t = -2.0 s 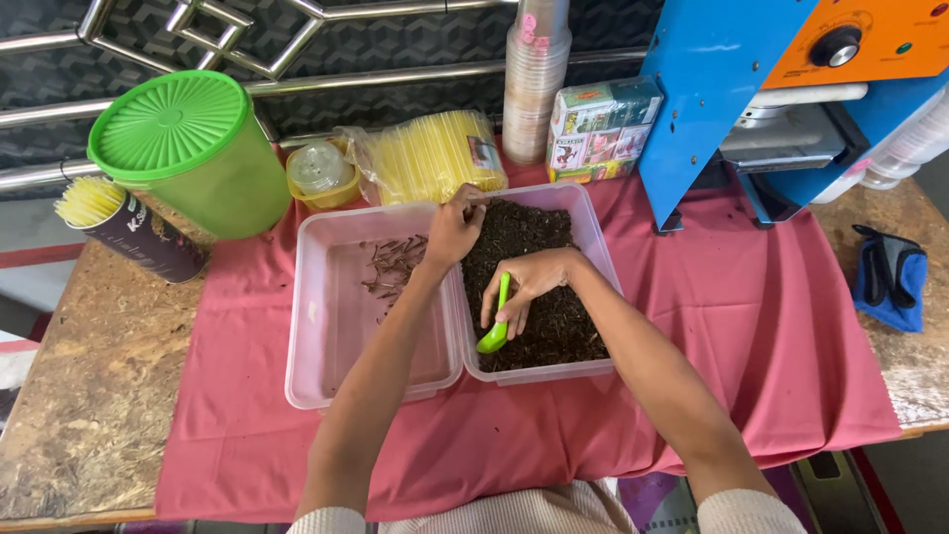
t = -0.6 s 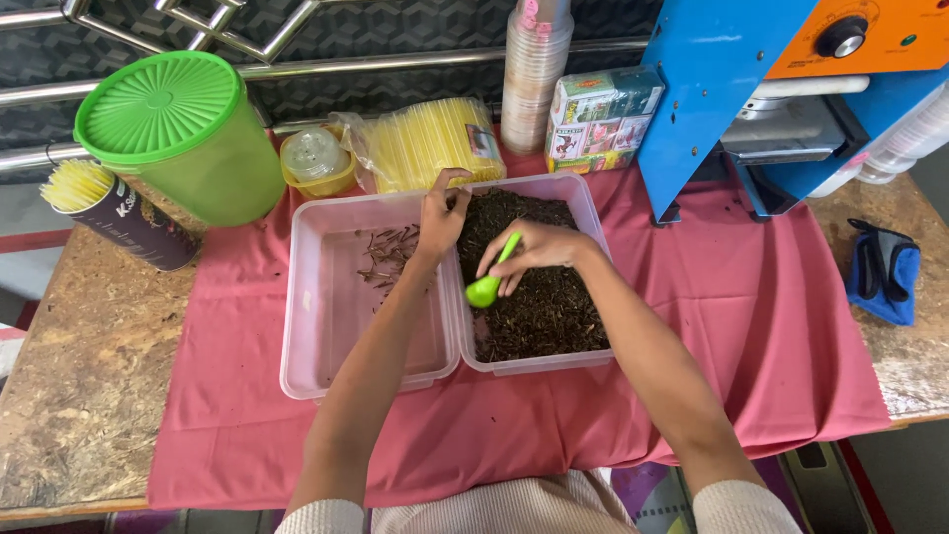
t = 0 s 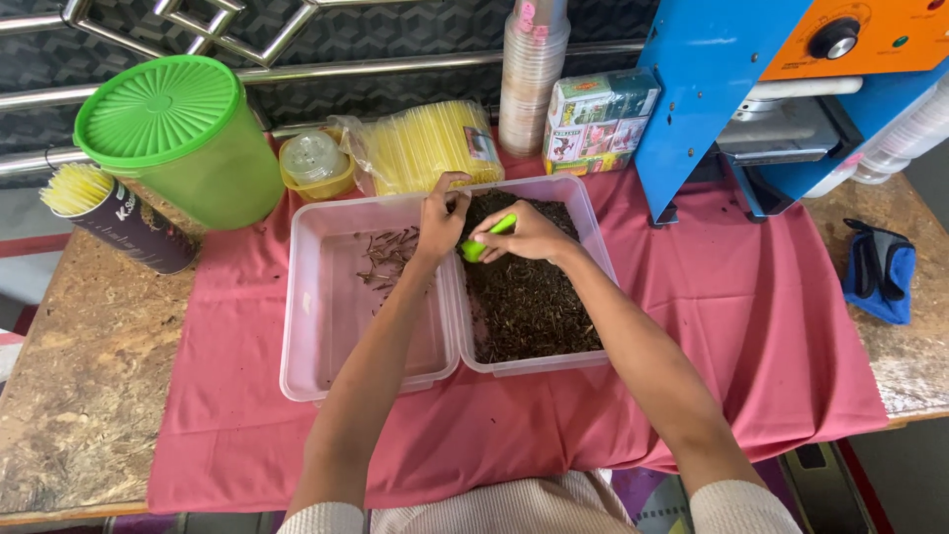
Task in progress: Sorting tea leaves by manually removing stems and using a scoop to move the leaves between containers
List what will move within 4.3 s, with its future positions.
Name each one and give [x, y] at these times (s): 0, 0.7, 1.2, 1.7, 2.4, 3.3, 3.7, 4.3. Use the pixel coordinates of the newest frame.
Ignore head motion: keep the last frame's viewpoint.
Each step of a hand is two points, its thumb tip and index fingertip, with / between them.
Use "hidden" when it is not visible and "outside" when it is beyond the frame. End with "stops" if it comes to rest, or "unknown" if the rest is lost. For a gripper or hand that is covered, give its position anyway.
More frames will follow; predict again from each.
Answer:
green plastic scoop: [482, 242] [534, 190] [571, 207] [537, 232] [528, 220] [541, 189] [547, 198] [538, 191]
left hand: [465, 190]/[474, 177] [465, 192]/[474, 181] [467, 193]/[478, 186] [490, 239]/[487, 236] [494, 232]/[495, 236] [470, 214]/[477, 204] [474, 215]/[482, 208] [474, 218]/[485, 209]
right hand: [476, 244]/[468, 238] [535, 166]/[540, 195] [577, 164]/[590, 188] [518, 214]/[537, 240] [517, 208]/[523, 219] [538, 167]/[534, 192] [541, 163]/[557, 186] [531, 178]/[536, 188]

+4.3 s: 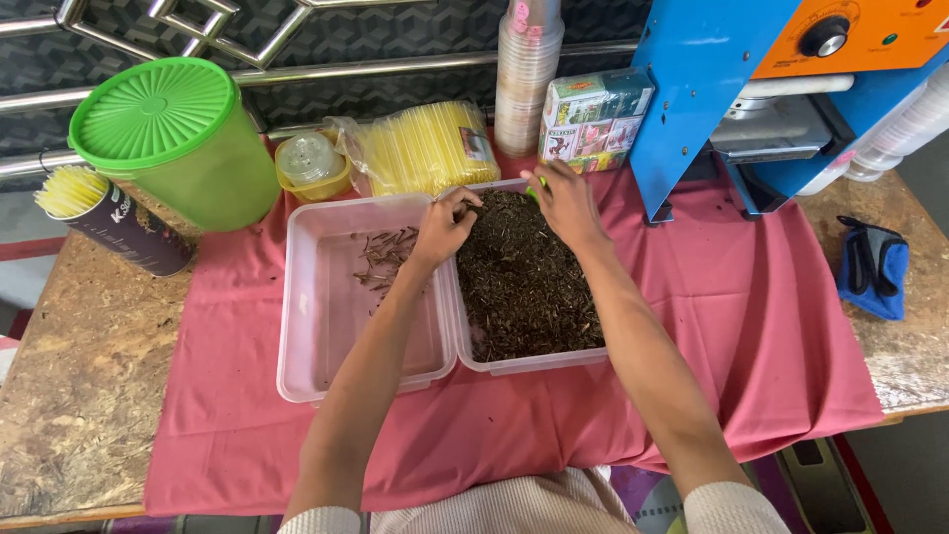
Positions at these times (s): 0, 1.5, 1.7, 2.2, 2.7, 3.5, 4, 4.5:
green plastic scoop: [534, 190] [522, 224] [523, 203] [510, 186] [527, 206] stops
right hand: [527, 177]/[533, 187] [526, 180]/[525, 210] [536, 166]/[528, 195] [518, 177]/[519, 192] [535, 162]/[542, 195] [522, 167]/[539, 194] [540, 160]/[540, 189] [543, 158]/[538, 188]

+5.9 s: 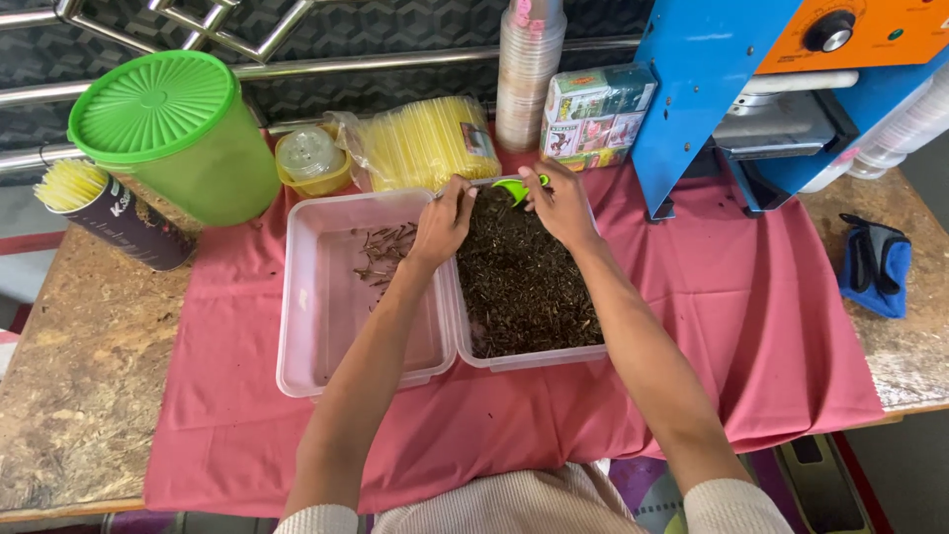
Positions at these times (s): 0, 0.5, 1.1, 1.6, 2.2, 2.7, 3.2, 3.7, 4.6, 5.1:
green plastic scoop: [517, 187] [512, 180] [530, 209] [525, 211] [526, 212] [523, 213] [521, 203] [520, 194] stops
left hand: [473, 192]/[471, 200] [469, 194]/[468, 195] [476, 195]/[472, 201] [477, 204]/[479, 200] [478, 203]/[480, 203] [471, 193]/[472, 203] [471, 195]/[471, 195] [483, 203]/[486, 200] stops
right hand: [520, 172]/[529, 195] [520, 171]/[526, 188] [541, 154]/[554, 202] [531, 162]/[538, 198] [539, 167]/[533, 196] [531, 170]/[529, 198] [537, 163]/[532, 192] [536, 161]/[533, 185] stops

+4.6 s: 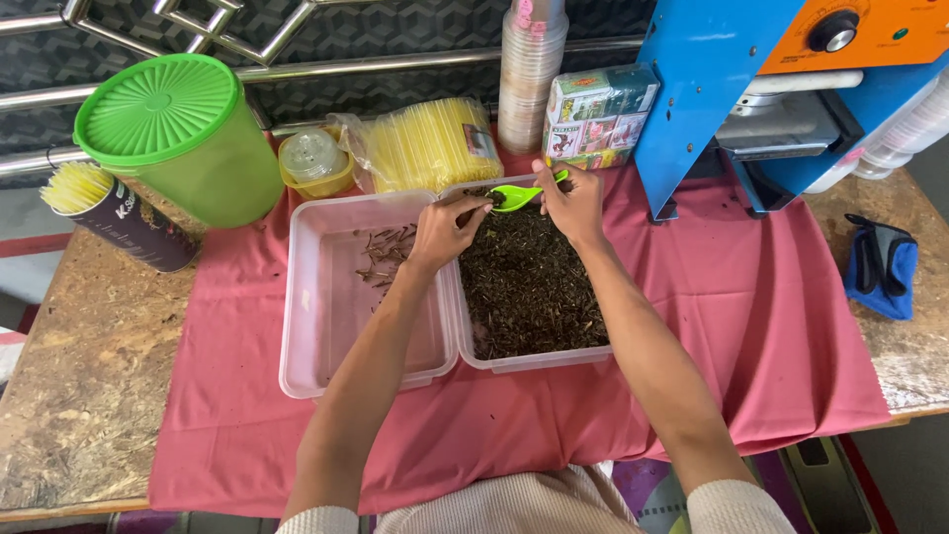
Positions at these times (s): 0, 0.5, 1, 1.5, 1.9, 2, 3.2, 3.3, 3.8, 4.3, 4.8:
green plastic scoop: [522, 194] [523, 193] [521, 194] [523, 193] [519, 177] [518, 177] [524, 186] [526, 194] [570, 199] [559, 199] [525, 228]
left hand: [486, 205]/[492, 202] [481, 204]/[488, 196] [481, 204]/[487, 197] [479, 200]/[477, 202] [478, 200]/[477, 202] [478, 199]/[475, 201] [396, 267]/[407, 272] [409, 272]/[409, 276] [434, 242]/[433, 233] [489, 232]/[491, 219] [470, 238]/[480, 240]
right hand: [536, 165]/[535, 186] [538, 162]/[536, 184] [538, 164]/[535, 185] [543, 160]/[537, 184] [523, 172]/[532, 179] [522, 172]/[531, 178] [533, 157]/[542, 179] [534, 159]/[539, 183] [566, 149]/[579, 173] [555, 164]/[561, 172] [517, 181]/[518, 198]

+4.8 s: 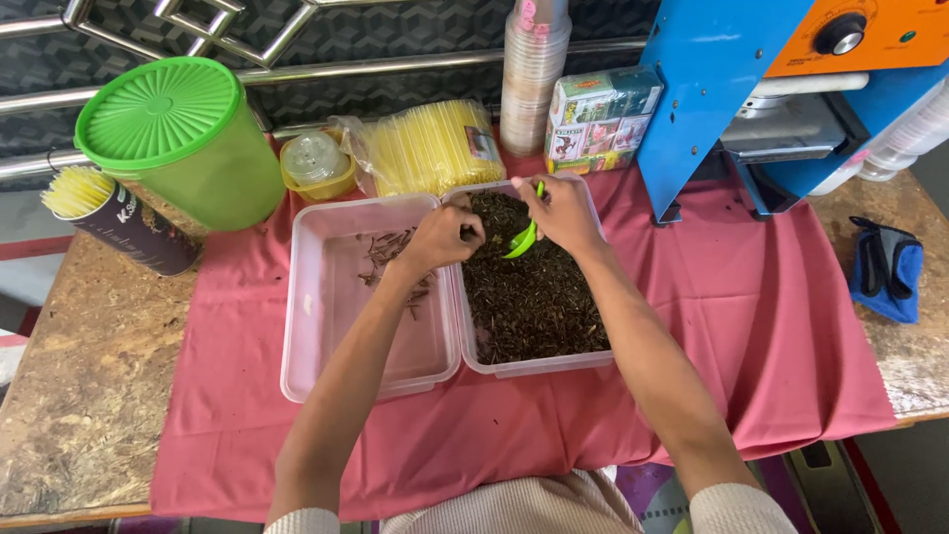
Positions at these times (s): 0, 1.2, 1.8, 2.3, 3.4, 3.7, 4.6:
green plastic scoop: [528, 233] [521, 207] [520, 208] [520, 205] [521, 203] [524, 201] [554, 216]
left hand: [472, 243]/[482, 244] [486, 230]/[495, 217] [492, 226]/[500, 216] [490, 223]/[493, 221] [492, 228]/[493, 224] [490, 230]/[488, 224] [487, 220]/[488, 217]
right hand: [520, 186]/[521, 203] [532, 168]/[528, 182] [526, 172]/[523, 187] [528, 170]/[525, 187] [533, 167]/[531, 184] [542, 161]/[532, 183] [564, 232]/[558, 216]

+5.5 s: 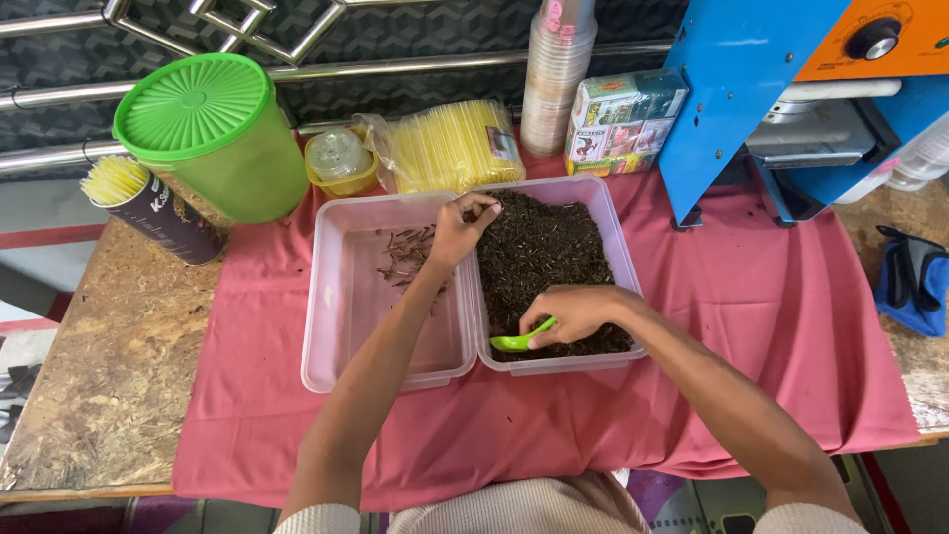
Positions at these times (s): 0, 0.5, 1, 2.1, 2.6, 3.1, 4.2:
green plastic scoop: [520, 340] [516, 260] [571, 259] [530, 264] [548, 212] [518, 187] [585, 203]
right hand: [530, 349]/[525, 345] [521, 263]/[517, 260] [580, 258]/[579, 264] [533, 271]/[548, 254] [548, 223]/[549, 196] [522, 191]/[517, 177] [594, 201]/[596, 194]

